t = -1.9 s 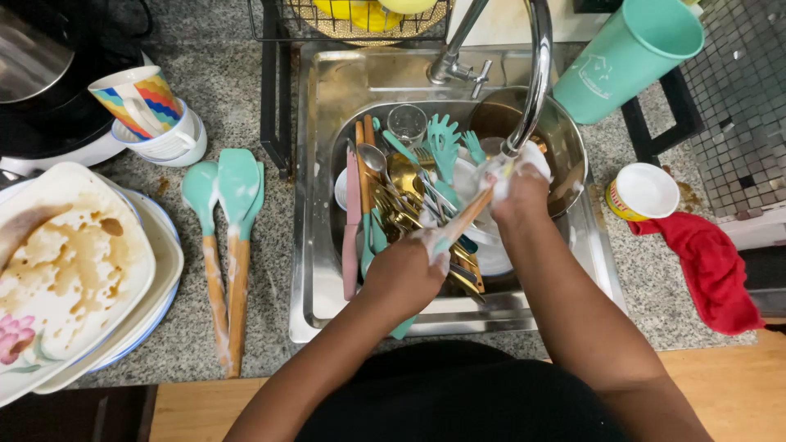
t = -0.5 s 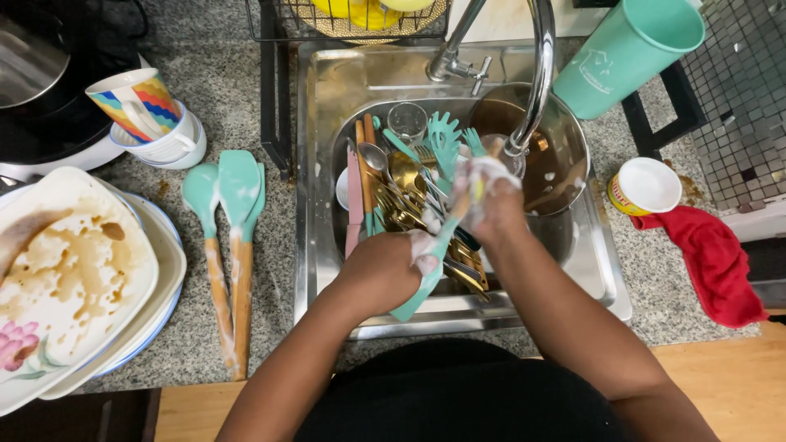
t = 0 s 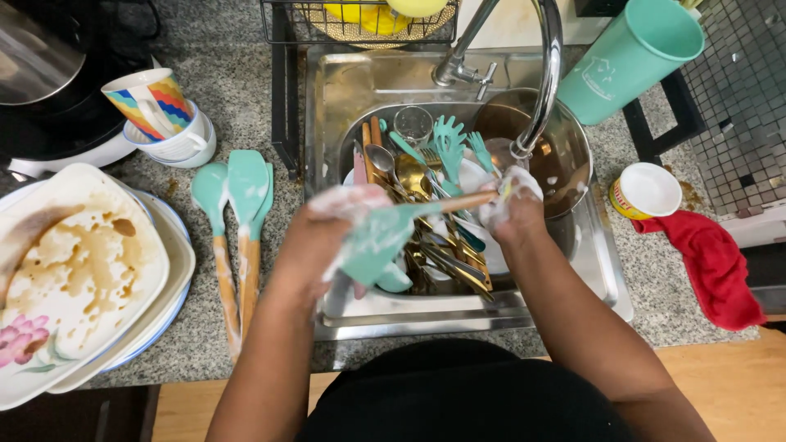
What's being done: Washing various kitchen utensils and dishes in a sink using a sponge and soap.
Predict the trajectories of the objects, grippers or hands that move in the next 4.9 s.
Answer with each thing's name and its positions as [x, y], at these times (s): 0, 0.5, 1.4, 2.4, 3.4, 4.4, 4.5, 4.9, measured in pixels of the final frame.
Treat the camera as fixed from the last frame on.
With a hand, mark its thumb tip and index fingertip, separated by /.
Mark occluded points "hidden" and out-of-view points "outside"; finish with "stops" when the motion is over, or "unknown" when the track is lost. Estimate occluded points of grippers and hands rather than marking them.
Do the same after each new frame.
teal slotted turner with wooden handle: [420, 211] [369, 180] [229, 166] [228, 228] [234, 232] stops
teal basting brush with wooden handle: [489, 165] [489, 165] [489, 165] [489, 165] [489, 165] [503, 197] [502, 204] [492, 183]
soapy yellow sponge: [506, 196] [468, 209] [406, 225] [369, 230] [510, 208] [500, 193] [499, 190] [509, 177]
left hand: [362, 213]/[379, 196] [239, 200]/[301, 151] [252, 180]/[220, 157] [237, 251]/[209, 230] [469, 229]/[471, 218] [508, 211]/[494, 208] [508, 212]/[494, 200] [498, 207]/[478, 185]
right hand: [518, 181]/[509, 176] [478, 187]/[470, 172] [396, 230]/[394, 212] [359, 236]/[362, 206] [499, 208]/[507, 196] [500, 185]/[504, 180] [503, 189]/[502, 180] [519, 178]/[507, 167]

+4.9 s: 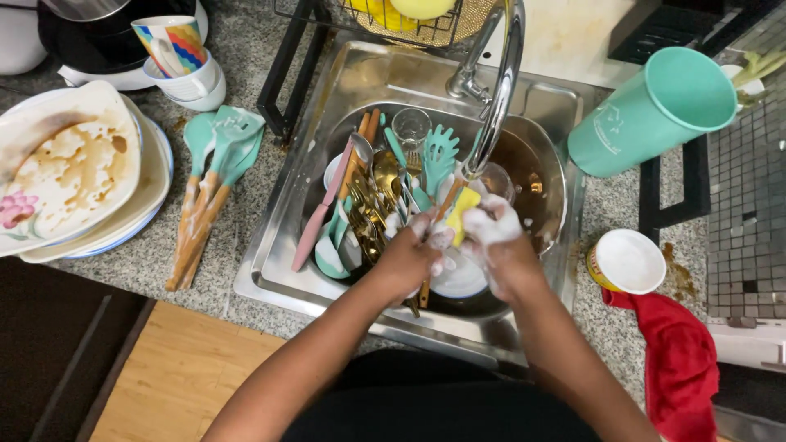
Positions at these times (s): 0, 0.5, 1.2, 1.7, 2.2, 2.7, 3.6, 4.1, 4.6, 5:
teal basting brush with wooden handle: [442, 211] [453, 221] [464, 216] [505, 225] [540, 237] [523, 231] [459, 197] [452, 196] [451, 195] [473, 215]
soapy yellow sponge: [464, 211] [478, 202] [484, 197] [631, 246] [637, 270] [646, 248] [448, 233] [440, 235] [450, 217] [498, 195]
left hand: [448, 239]/[442, 212] [440, 247]/[449, 236] [440, 271]/[445, 243] [462, 268]/[473, 254] [500, 269]/[514, 262] [481, 270]/[493, 258] [431, 241]/[443, 221] [415, 237]/[429, 221] [421, 244]/[432, 226] [452, 255]/[465, 259]
right hand: [472, 215]/[468, 201] [464, 224]/[481, 198] [481, 207]/[492, 190] [633, 255]/[637, 243] [633, 267]/[641, 270] [660, 247]/[668, 238] [439, 259]/[441, 224] [439, 247]/[440, 227] [456, 231]/[455, 213] [494, 202]/[490, 185]

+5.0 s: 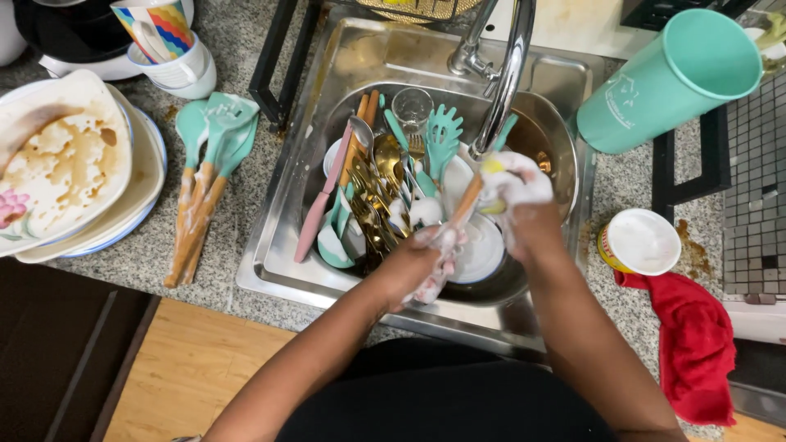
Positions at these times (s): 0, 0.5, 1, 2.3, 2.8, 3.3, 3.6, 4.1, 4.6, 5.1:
teal basting brush with wooden handle: [470, 196] [453, 178] [467, 200] [441, 210] [454, 216] [447, 228] [437, 233] [433, 229] [444, 220] [430, 220]
soapy yellow sponge: [496, 174] [448, 215] [509, 167] [461, 202] [520, 174] [498, 186] [474, 202] [523, 175] [494, 187] [449, 215]
left hand: [452, 240]/[465, 242] [423, 227]/[440, 213] [436, 242]/[451, 236] [438, 220]/[449, 192] [447, 240]/[462, 214] [438, 232]/[455, 210] [438, 225]/[450, 205] [440, 239]/[451, 218] [446, 236]/[444, 214] [430, 232]/[433, 214]
right hand: [493, 182]/[488, 164] [450, 225]/[442, 206] [518, 170]/[513, 151] [451, 223]/[461, 202] [518, 166]/[518, 167] [487, 192]/[495, 180] [478, 206]/[488, 193] [526, 170]/[533, 169] [494, 196]/[489, 176] [459, 229]/[449, 210]

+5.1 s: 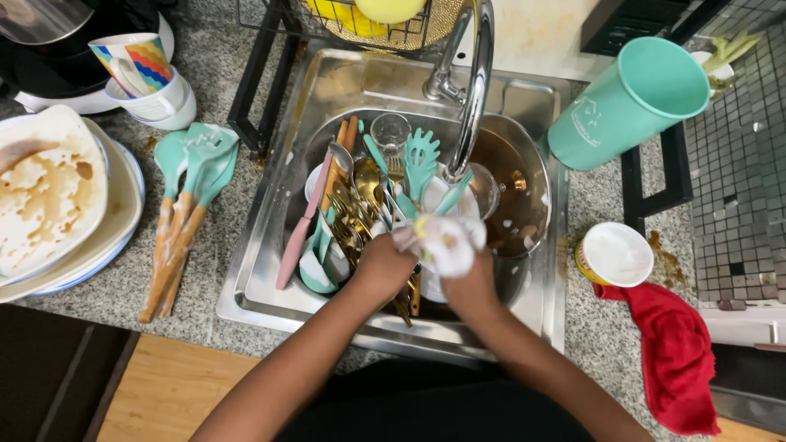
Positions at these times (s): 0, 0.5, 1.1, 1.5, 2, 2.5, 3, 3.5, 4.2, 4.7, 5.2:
teal basting brush with wooden handle: [415, 239] [423, 241] [432, 248] [429, 254] [416, 253] [388, 238] [374, 189] [411, 226] [404, 237] [413, 234] [412, 239]
soapy yellow sponge: [432, 233] [504, 195] [479, 207] [484, 214] [458, 226] [484, 216] [422, 251] [468, 214] [471, 221] [456, 221] [416, 242]
left hand: [415, 251]/[418, 234] [421, 256]/[421, 236] [427, 269]/[427, 250] [425, 274]/[419, 260] [419, 260]/[415, 249] [388, 232]/[395, 228] [386, 201]/[376, 166] [369, 206]/[404, 200] [405, 229]/[421, 240] [402, 238]/[415, 231] [409, 255]/[420, 239]
right hand: [443, 247]/[432, 229] [497, 195]/[509, 185] [469, 205]/[476, 194] [488, 190]/[473, 194] [456, 212]/[455, 192] [485, 195]/[479, 193] [410, 255]/[401, 215] [455, 219]/[448, 212] [475, 203]/[484, 189] [446, 222]/[461, 193] [411, 261]/[398, 246]

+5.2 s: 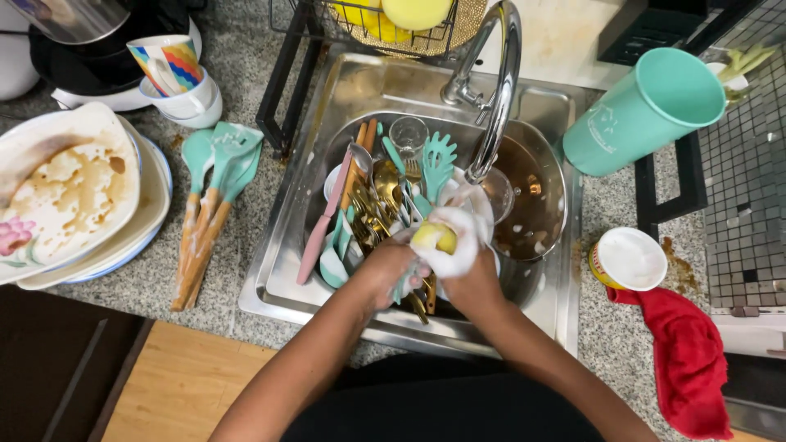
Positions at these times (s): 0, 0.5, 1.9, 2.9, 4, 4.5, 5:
teal basting brush with wooden handle: [430, 236] [429, 225] [453, 244] [460, 229] [455, 225] [452, 239] [454, 232]
soapy yellow sponge: [435, 238] [427, 252] [511, 201] [472, 225] [465, 225] [497, 209] [513, 216]
left hand: [425, 252]/[436, 236] [420, 251]/[430, 247] [435, 261]/[440, 266] [437, 266]/[447, 258] [431, 268]/[432, 247] [432, 255]/[441, 244] [395, 251]/[406, 234]
right hand: [429, 257]/[418, 242] [419, 272]/[414, 251] [508, 194]/[513, 184] [457, 219]/[460, 209] [453, 215]/[454, 209] [507, 183]/[499, 180] [526, 195]/[524, 196]

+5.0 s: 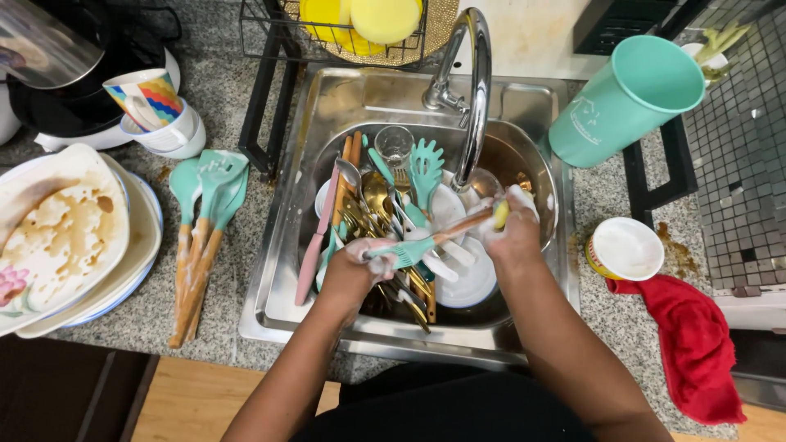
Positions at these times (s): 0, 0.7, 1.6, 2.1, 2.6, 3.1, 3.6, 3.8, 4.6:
teal basting brush with wooden handle: [442, 237] [441, 225] [426, 229] [434, 255] [356, 230] [257, 222] [216, 228] [212, 233] [198, 246]
soapy yellow sponge: [501, 214] [504, 209] [442, 239] [480, 210] [444, 244] [367, 270] [313, 263] [293, 263] [423, 210]
left hand: [384, 263]/[394, 245] [358, 250]/[364, 229] [424, 259]/[421, 250] [418, 290]/[425, 277] [282, 214]/[294, 215] [291, 216]/[279, 203] [244, 256]/[238, 246] [231, 257]/[218, 230] [332, 241]/[341, 223]
right hand: [512, 192]/[510, 192] [514, 185]/[510, 192] [442, 219]/[437, 206] [478, 191]/[487, 169] [440, 216]/[436, 211] [348, 259]/[353, 243] [306, 274]/[299, 233] [286, 275]/[284, 235] [413, 218]/[411, 200]

